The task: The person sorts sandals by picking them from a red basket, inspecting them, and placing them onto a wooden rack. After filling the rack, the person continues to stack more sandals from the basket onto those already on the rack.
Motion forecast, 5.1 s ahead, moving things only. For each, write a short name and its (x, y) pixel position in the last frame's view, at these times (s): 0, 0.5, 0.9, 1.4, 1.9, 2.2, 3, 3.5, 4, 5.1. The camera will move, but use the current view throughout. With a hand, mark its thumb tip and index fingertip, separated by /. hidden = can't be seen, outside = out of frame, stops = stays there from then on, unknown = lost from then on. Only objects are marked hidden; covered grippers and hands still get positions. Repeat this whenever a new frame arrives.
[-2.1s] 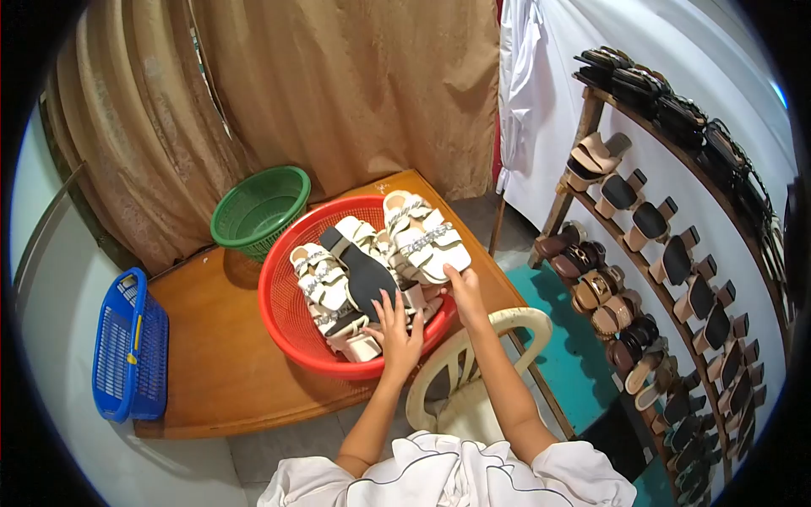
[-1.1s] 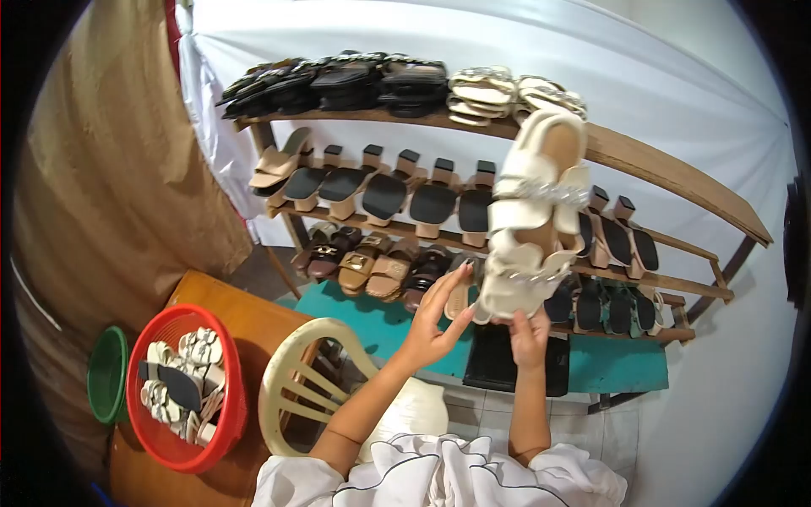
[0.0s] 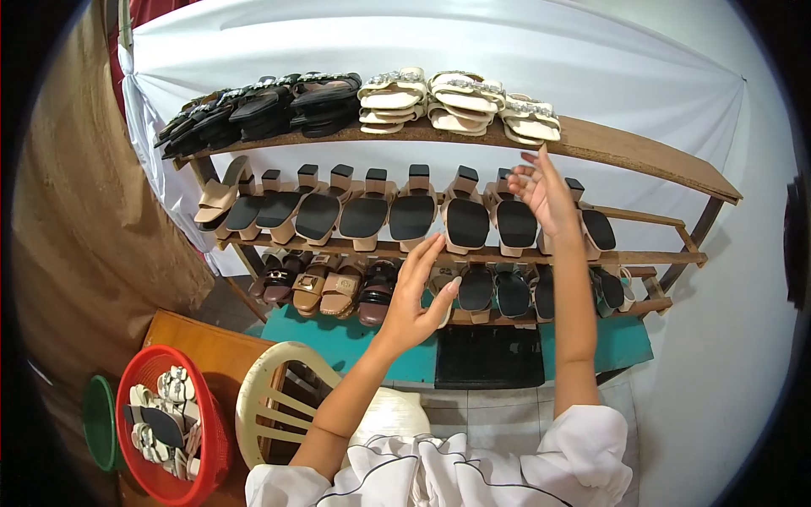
cream rhinestone sandal pair: (176, 385) (176, 385) (176, 385) (176, 385) (183, 385) (182, 378) (158, 347) (243, 336) (272, 353) (329, 345)
left hand: (453, 284)/(445, 238) (285, 367)/(264, 349) (190, 463)/(171, 463) (177, 469)/(165, 482) (187, 389)/(177, 376) (188, 381)/(185, 380) (152, 382)/(145, 374) (263, 405)/(266, 400) (196, 347)/(221, 318) (272, 325)/(269, 302)
right hand: (545, 150)/(524, 158) (301, 362)/(298, 353) (246, 423)/(241, 419) (213, 443)/(196, 429) (217, 446)/(198, 430) (218, 445)/(197, 429) (204, 372)/(200, 380) (283, 347)/(248, 352) (325, 348)/(293, 352) (412, 331)/(376, 337)

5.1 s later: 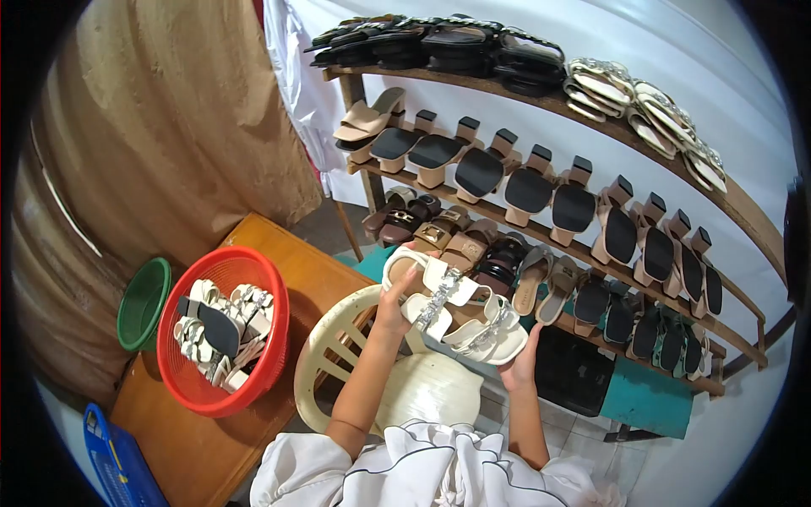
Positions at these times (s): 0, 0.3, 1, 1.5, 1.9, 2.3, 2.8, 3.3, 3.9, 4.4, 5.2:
cream rhinestone sandal pair: (454, 308) (491, 313) (697, 292) (732, 184) (721, 133) (707, 148) stops
left hand: (414, 271)/(414, 245) (463, 269)/(466, 242) (646, 253)/(662, 222) (665, 216)/(681, 188) (689, 210)/(708, 184) (706, 201)/(718, 180) (704, 185)/(708, 180) (697, 190)/(704, 180) (449, 291)/(441, 275) (256, 371)/(243, 363) (160, 334)/(166, 341)
right hand: (542, 323)/(501, 315) (550, 346)/(537, 342) (701, 372)/(702, 347) (766, 244)/(761, 226) (746, 164)/(737, 153) (737, 172)/(728, 159) (734, 188)/(732, 171) (729, 196)/(749, 179) (506, 307)/(542, 278) (319, 358)/(319, 322) (249, 369)/(252, 363)

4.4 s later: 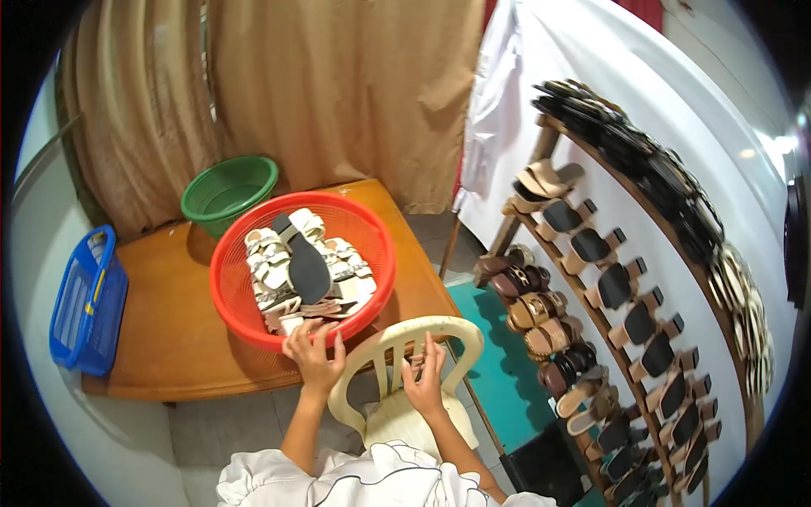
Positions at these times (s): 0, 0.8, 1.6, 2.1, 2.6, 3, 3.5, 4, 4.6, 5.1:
cream rhinestone sandal pair: (269, 259) (269, 259) (272, 257) (242, 247) (258, 269) (363, 313) (457, 377) (515, 404) (506, 446) (508, 437)
left hand: (338, 339)/(331, 326) (239, 232)/(238, 239) (259, 242)/(260, 245) (233, 237)/(223, 234) (240, 267)/(239, 255) (338, 325)/(329, 286) (398, 382)/(411, 328) (470, 380)/(480, 355) (458, 456)/(511, 409) (479, 419)/(499, 393)
right hand: (407, 363)/(431, 334) (322, 328)/(327, 324) (324, 331)/(328, 325) (324, 333)/(328, 324) (332, 343)/(335, 321) (433, 353)/(427, 337) (532, 402)/(514, 383) (556, 442)/(547, 426) (555, 468)/(541, 456) (548, 466)/(538, 453)

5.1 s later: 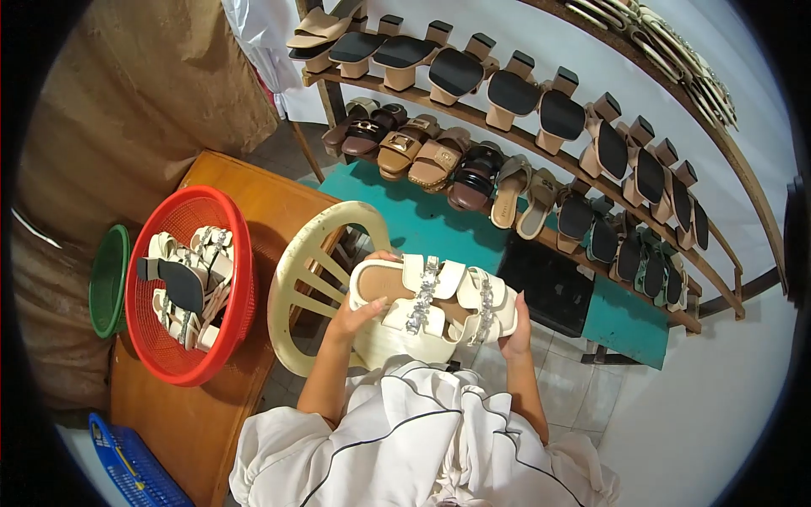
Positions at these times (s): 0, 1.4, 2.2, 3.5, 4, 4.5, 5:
cream rhinestone sandal pair: (433, 300) (778, 168) (754, 145) (753, 146) hidden hidden hidden
left hand: (382, 304)/(390, 259) (637, 229)/(638, 214) (723, 199)/(726, 157) (283, 280)/(256, 256) (206, 364)/(190, 359) (206, 363)/(183, 358) (172, 338)/(157, 346)
right hand: (518, 294)/(497, 286) (765, 193)/(761, 183) (755, 153)/(744, 150) (390, 258)/(407, 199) (302, 340)/(282, 315) (230, 317)/(220, 302) (233, 316)/(223, 301)

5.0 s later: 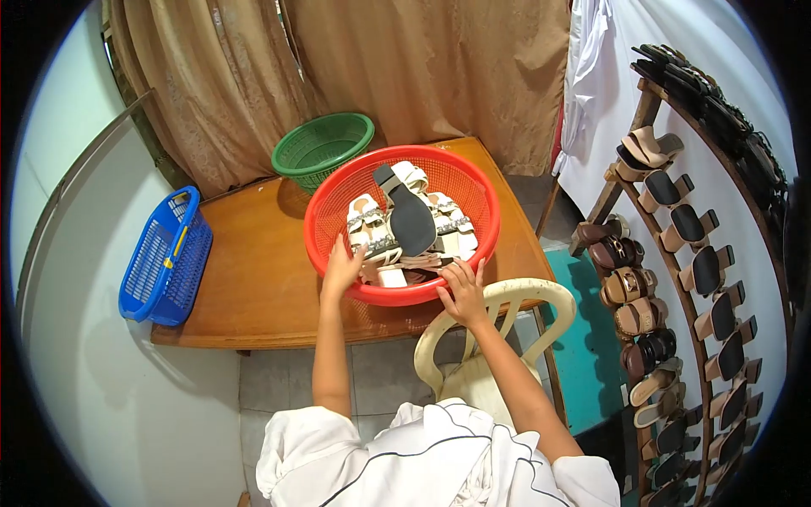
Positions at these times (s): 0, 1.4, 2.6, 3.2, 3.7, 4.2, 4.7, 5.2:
cream rhinestone sandal pair: (370, 229) (368, 223) (365, 224) (460, 280) (481, 319) (484, 322) (492, 321) (499, 324)
left hand: (365, 245)/(339, 233) (363, 220)/(362, 225) (349, 237)/(339, 225) (403, 292)/(447, 260) (410, 269)/(448, 250) (405, 287)/(462, 260) (435, 300)/(488, 281) (455, 313)/(498, 290)
right hand: (438, 288)/(442, 272) (437, 288)/(441, 271) (480, 313)/(476, 291) (524, 348)/(521, 334) (570, 380)/(561, 367) (573, 387)/(563, 377) (567, 385)/(558, 374) (556, 383)/(548, 369)

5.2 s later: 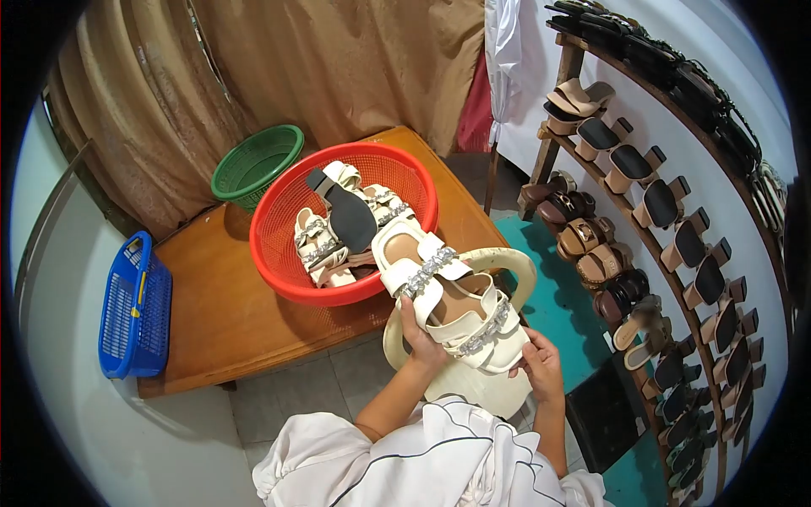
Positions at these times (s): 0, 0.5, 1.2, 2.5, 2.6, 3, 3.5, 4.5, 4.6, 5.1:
cream rhinestone sandal pair: (450, 297) (456, 307) (475, 304) (483, 303) (488, 305) (530, 310) (681, 366) hidden hidden hidden
left hand: (399, 294)/(440, 263) (416, 303)/(443, 278) (454, 325)/(480, 296) (434, 291)/(477, 257) (445, 297)/(489, 260) (490, 316)/(515, 290) (663, 349)/(677, 299) unknown
right hand: (525, 344)/(513, 331) (477, 375)/(529, 307) (488, 362)/(530, 313) (549, 364)/(524, 354) (541, 365)/(524, 354) (574, 375)/(566, 362) (669, 446)/(671, 429) unknown

